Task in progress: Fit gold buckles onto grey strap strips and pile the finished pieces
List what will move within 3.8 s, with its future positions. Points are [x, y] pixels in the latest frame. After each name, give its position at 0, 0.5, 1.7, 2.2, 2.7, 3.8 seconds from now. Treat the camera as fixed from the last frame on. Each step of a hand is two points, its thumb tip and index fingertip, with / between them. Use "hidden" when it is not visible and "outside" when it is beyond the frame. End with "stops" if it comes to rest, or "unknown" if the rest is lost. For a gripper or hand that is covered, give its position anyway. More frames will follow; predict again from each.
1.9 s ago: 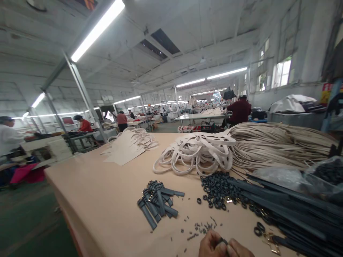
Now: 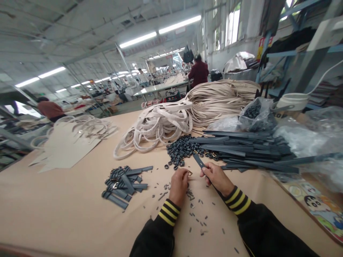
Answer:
grey strap strip: [204, 167] [196, 178] [188, 188] [183, 193] [181, 192] [181, 196]
gold buckle: [190, 173] [190, 185] [179, 181] [188, 196] [189, 194] [188, 200]
left hand: [189, 173]/[190, 175] [194, 186]/[192, 187] [178, 183]/[179, 183] [186, 192]/[186, 191] [186, 191]/[185, 191] [187, 193]/[188, 198]
right hand: [201, 168]/[203, 172] [192, 184]/[195, 187] [191, 189]/[189, 190] [189, 194]/[189, 195] [188, 193]/[186, 192] [189, 196]/[191, 200]

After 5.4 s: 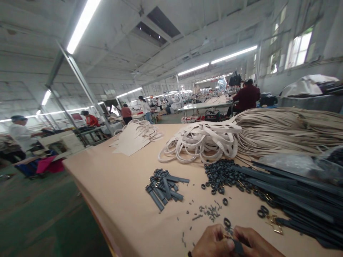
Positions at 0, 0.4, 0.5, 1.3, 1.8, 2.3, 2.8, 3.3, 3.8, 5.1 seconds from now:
grey strap strip: [237, 246] [234, 239] [235, 238] [239, 241] [237, 225] [235, 224] [231, 231] [233, 235] [236, 239] [230, 237]
gold buckle: [228, 234] [229, 232] [231, 230] [225, 231] [220, 224] [222, 224] [219, 228] hidden hidden [222, 233]
grey keeper loop: [227, 223] [227, 223] [227, 223] [236, 217] [243, 213] [233, 227] hidden hidden hidden [233, 238]
left hand: [230, 243]/[229, 243] [232, 239]/[225, 238] [232, 236]/[225, 235] [235, 235]/[232, 241] [228, 223]/[227, 232] stops
right hand: [232, 243]/[239, 253] [237, 241]/[245, 256] [236, 240]/[242, 250] [227, 219]/[229, 218] [243, 216]/[246, 217] [237, 229]/[241, 234] [230, 232]/[231, 239] unknown

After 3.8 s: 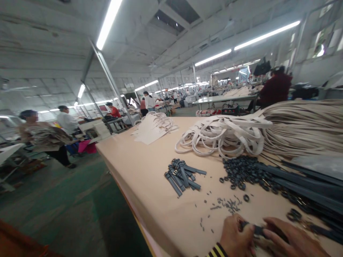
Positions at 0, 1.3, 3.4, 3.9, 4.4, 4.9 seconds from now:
grey strap strip: [257, 230] [252, 227] [165, 176] [176, 181] stops
gold buckle: hidden [245, 222] hidden [169, 174] stops
grey keeper loop: hidden [256, 228] hidden [172, 176] stops
grey strap strip: hidden hidden hidden [257, 225] [257, 220] [258, 234]
left hand: [251, 226]/[248, 229] [255, 228]/[251, 232] [177, 169]/[175, 165] [248, 211]/[247, 220] [235, 200]/[237, 211] [228, 197]/[231, 204]
right hand: [268, 232]/[267, 228] [260, 235]/[271, 253] [296, 222]/[288, 211] [260, 227]/[262, 235] [268, 231]/[259, 230] [258, 243]/[252, 244]

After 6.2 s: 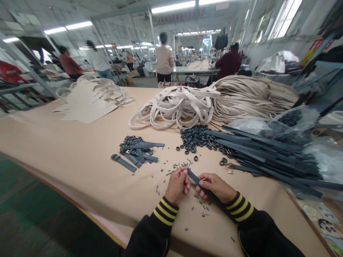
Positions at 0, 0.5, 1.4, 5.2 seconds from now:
grey strap strip: [206, 190] [207, 191] [200, 182] [202, 172]
left hand: [188, 170]/[189, 171] [190, 173]/[187, 172] [196, 184]/[201, 185] [199, 174]/[199, 176]

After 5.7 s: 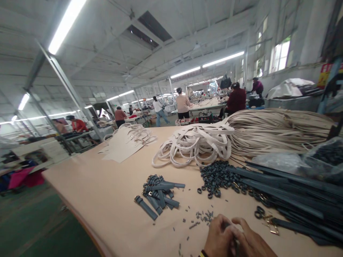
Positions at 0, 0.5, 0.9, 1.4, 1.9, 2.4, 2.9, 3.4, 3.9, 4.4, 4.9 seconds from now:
grey strap strip: [234, 236] [238, 230] [265, 208] [292, 230] [296, 229] [297, 234] [300, 237] [299, 239] [272, 218] [253, 219] [245, 225]
gold buckle: hidden [280, 221] [280, 221] [280, 221] [280, 221] [280, 221] [280, 221] [266, 215] [254, 209] [257, 222] [253, 223]
grey strap strip: hidden hidden hidden hidden hidden hidden hidden hidden [296, 223] [289, 226] [289, 226]
bunch of grey loops and gold buckles: hidden hidden [236, 179] [257, 218] [266, 214] [252, 221] [258, 232] [240, 233] stops
left hand: [234, 225]/[230, 227] [227, 215]/[227, 223] [232, 177]/[231, 172] [250, 207]/[249, 210] [273, 204]/[270, 199] [241, 205]/[242, 208] [252, 216]/[253, 221] [262, 214]/[260, 214] [242, 202]/[244, 209] [249, 219]/[245, 225] [243, 221]/[242, 226]
right hand: [235, 233]/[230, 230] [243, 233]/[244, 245] [261, 203]/[260, 210] [277, 198]/[273, 203] [290, 197]/[285, 201] [286, 198]/[283, 202] [286, 198]/[283, 202] [281, 199]/[279, 204] [263, 211]/[263, 211] [247, 222]/[248, 231] [245, 224]/[241, 229]

